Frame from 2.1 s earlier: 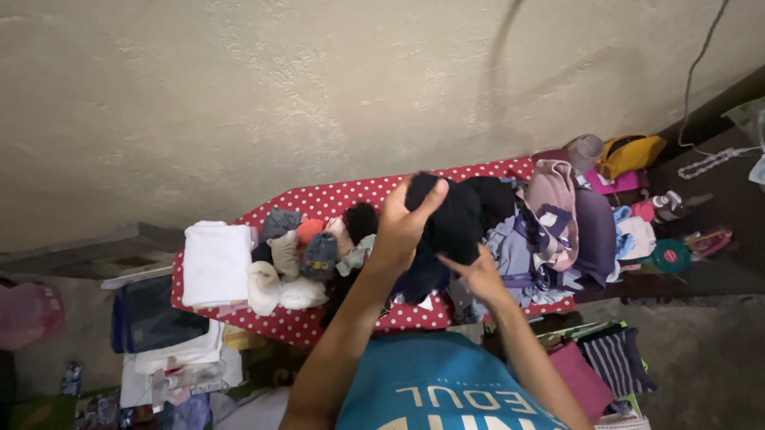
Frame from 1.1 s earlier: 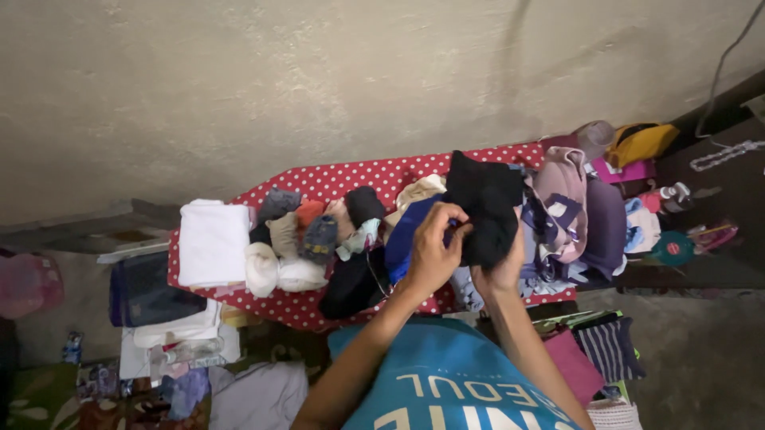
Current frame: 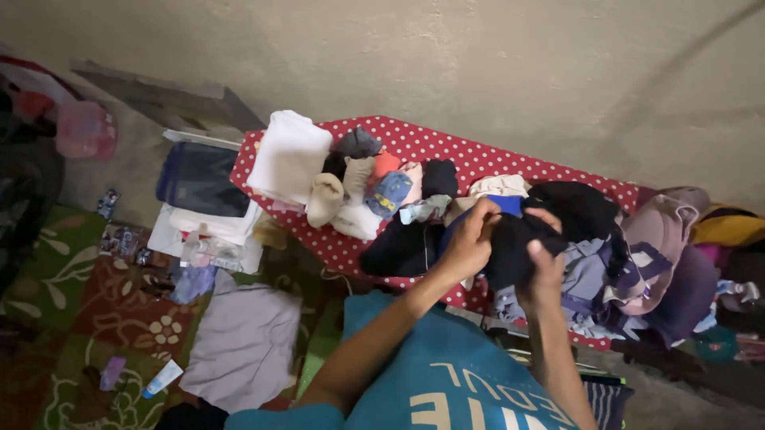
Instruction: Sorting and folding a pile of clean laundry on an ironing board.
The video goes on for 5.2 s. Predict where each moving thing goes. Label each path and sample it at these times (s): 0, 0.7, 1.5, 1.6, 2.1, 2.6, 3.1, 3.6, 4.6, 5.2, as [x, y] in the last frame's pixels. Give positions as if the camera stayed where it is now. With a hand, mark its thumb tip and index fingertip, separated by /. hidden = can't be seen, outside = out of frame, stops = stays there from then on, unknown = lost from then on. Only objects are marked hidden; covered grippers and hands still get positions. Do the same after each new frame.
black sock bundle: [514, 248] [463, 223] [410, 154] stops
pink bra: [655, 248] [655, 248] [655, 248] [655, 248] [655, 248] [655, 248] [655, 248] [628, 230] [682, 188] [579, 233]
black garment: [574, 209] [574, 209] [574, 209] [574, 209] [574, 209] [568, 218] [612, 207] [553, 219] stops
left hand: [497, 218]/[496, 216] [438, 193]/[440, 171] [428, 197]/[409, 156] [439, 196]/[422, 156] [522, 206]/[524, 166] [552, 239]/[537, 218] [567, 235]/[572, 212] [564, 245]/[566, 225] [658, 259]/[620, 171] [574, 205]/[594, 192]
right hand: [533, 246]/[533, 214] [482, 197]/[471, 205] [412, 166]/[423, 133] [435, 173]/[452, 139] [595, 223]/[610, 209] [545, 269]/[550, 243] [667, 250]/[705, 250] [632, 222]/[652, 219] [727, 212]/outside [634, 252]/[625, 219]

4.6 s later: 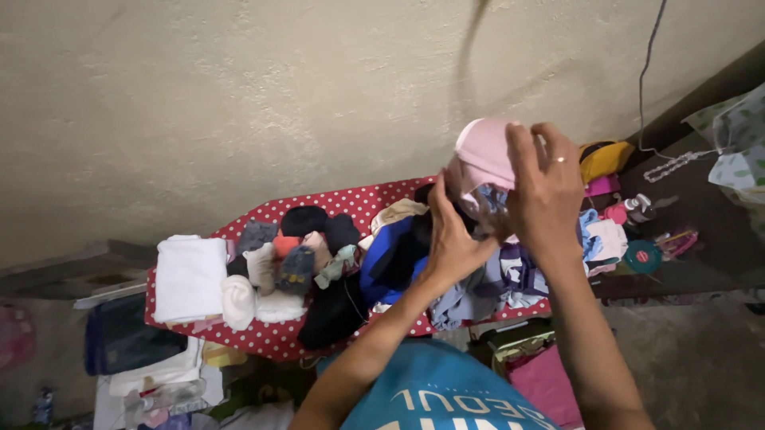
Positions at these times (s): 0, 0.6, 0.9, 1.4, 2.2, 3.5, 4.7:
pink bra: [488, 165] [448, 229] [448, 242] [426, 226] [362, 229] [347, 288] [336, 301]
left hand: [504, 227]/[438, 171] [424, 211]/[433, 194] [436, 217]/[437, 199] [378, 231]/[404, 223] [287, 271]/[279, 229] [315, 315]/[301, 291] [343, 356]/[312, 316]
right hand: [521, 171]/[516, 127] [489, 228]/[471, 204] [445, 253]/[426, 218] [401, 232]/[411, 210] [379, 233]/[371, 217] [327, 251]/[330, 228] [338, 333]/[316, 269]

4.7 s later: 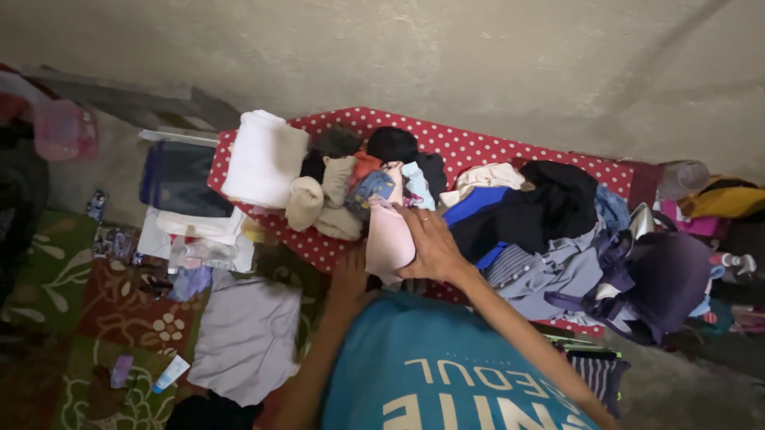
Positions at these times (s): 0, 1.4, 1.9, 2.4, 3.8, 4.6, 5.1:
purple bra: [667, 277] [667, 277] [690, 271] [753, 255] [560, 257] stops
left hand: [383, 294]/[369, 246] [481, 263]/[486, 209] [585, 301]/[617, 261] [619, 276]/[612, 199] [564, 238]/[571, 224] [540, 313]/[574, 223] [514, 222]/[548, 217]
right hand: [395, 277]/[398, 206] [504, 243]/[521, 222] [666, 289]/[736, 278] outside [596, 250]/[583, 240] [565, 249]/[576, 234] [594, 304]/[641, 252]

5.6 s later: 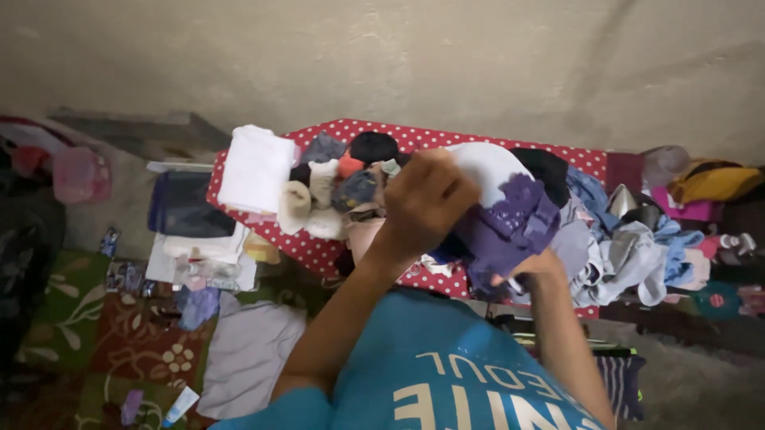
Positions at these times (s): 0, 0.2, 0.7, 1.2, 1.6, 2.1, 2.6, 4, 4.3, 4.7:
purple bra: [502, 209] [475, 183] [369, 181] [374, 221] [377, 224] [409, 244] stops
lavender ruffled garment: [569, 248] [569, 248] [569, 248] [569, 248] [569, 248] [569, 248] [709, 243] [633, 234] [645, 238] outside
left hand: [470, 187]/[468, 190] [436, 183]/[426, 181] [354, 213]/[327, 175] [379, 250]/[399, 242] [398, 268]/[386, 234] [479, 227]/[472, 201] [532, 256]/[528, 226] [644, 245]/[704, 212] [556, 197]/[623, 149] [574, 10]/[577, 5]
right hand: [499, 281]/[495, 208] [443, 241]/[453, 215] [405, 190]/[392, 182] [434, 208]/[427, 198] [395, 241]/[397, 212] [561, 239]/[600, 228] [670, 260]/[682, 244] [536, 256]/[550, 212] [574, 263]/[586, 241] outside

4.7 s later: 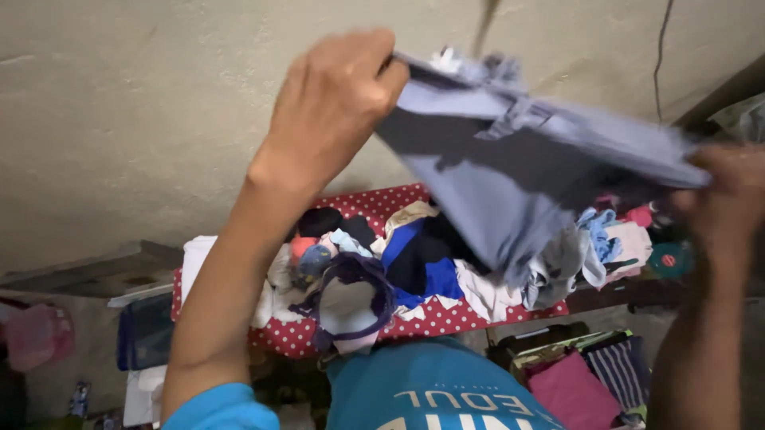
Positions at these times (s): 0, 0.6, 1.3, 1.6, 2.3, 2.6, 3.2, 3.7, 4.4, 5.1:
lavender ruffled garment: [526, 161] [453, 246] [456, 231] [470, 231] [489, 183] [445, 238] [429, 238] [408, 229] [429, 207] [457, 210]
left hand: [382, 83]/[382, 80] [348, 265]/[349, 260] [366, 225]/[370, 213] [358, 201]/[360, 191] [336, 223]/[340, 204] [352, 300]/[345, 286] [348, 296]/[340, 286] [351, 299]/[341, 287] [384, 279]/[382, 253] [438, 261]/[452, 230]
right hand: [688, 190]/[696, 170] [521, 296]/[537, 278] [505, 284]/[515, 253] [598, 291]/[591, 271] [681, 330]/[683, 302] [603, 292]/[598, 271] [509, 289]/[505, 243] [515, 203]/[502, 194] [437, 279]/[421, 252] [482, 243]/[503, 229]

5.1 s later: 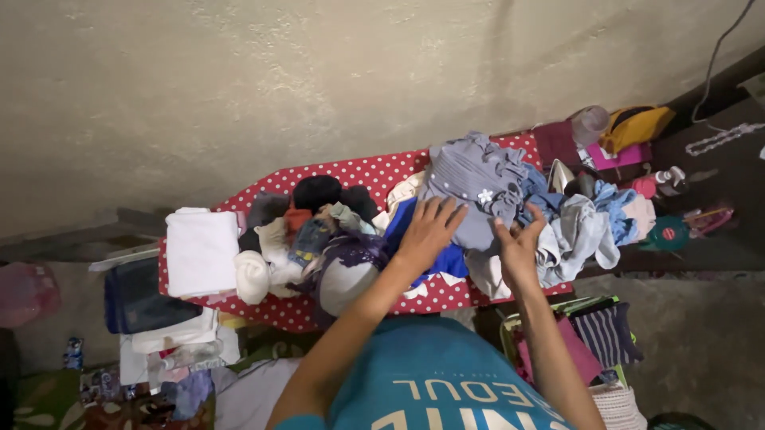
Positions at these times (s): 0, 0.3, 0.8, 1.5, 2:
lavender ruffled garment: [475, 189] [476, 177] [471, 210] [462, 187] [460, 182]
left hand: [448, 238]/[464, 206] [457, 222]/[467, 206] [453, 252]/[463, 236] [457, 176]/[443, 164] [455, 197]/[455, 183]
right hand: [496, 220]/[519, 204] [505, 226]/[501, 189] [531, 268]/[512, 245] [456, 233]/[469, 173] [465, 234]/[480, 163]

